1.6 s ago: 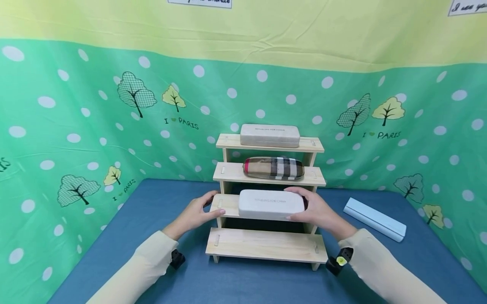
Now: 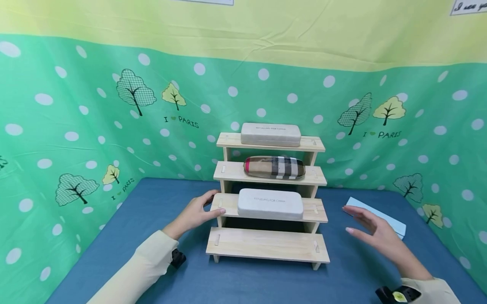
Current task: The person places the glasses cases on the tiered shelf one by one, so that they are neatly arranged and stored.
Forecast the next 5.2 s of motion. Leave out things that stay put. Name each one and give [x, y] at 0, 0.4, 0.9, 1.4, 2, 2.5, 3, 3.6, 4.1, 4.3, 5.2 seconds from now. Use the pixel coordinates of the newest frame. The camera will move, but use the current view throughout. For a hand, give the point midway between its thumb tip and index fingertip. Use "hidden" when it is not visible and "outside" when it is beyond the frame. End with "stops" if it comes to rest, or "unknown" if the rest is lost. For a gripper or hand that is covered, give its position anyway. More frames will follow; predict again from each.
light blue glasses case: [376, 216] [376, 216] [376, 216] [376, 216] [374, 217] [374, 217] [374, 218] [372, 218] [376, 213] [377, 211] [348, 223]
right hand: [343, 218] [368, 218] [382, 218] [391, 217] [388, 218] [385, 220] [386, 223] [382, 221] [385, 218] [386, 216] [358, 227]

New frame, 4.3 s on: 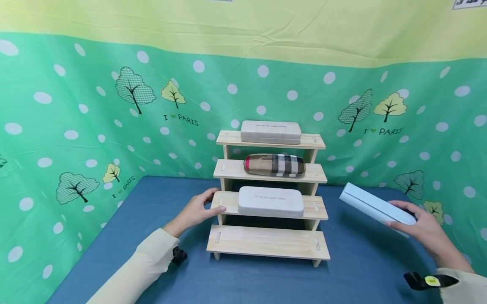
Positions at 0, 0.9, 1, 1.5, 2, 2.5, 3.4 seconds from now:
light blue glasses case: [377, 209] [349, 221] [340, 225] [308, 238] [287, 243] [277, 241] [269, 239]
right hand: [386, 213] [358, 225] [349, 229] [316, 241] [295, 244] [284, 242] [275, 241]

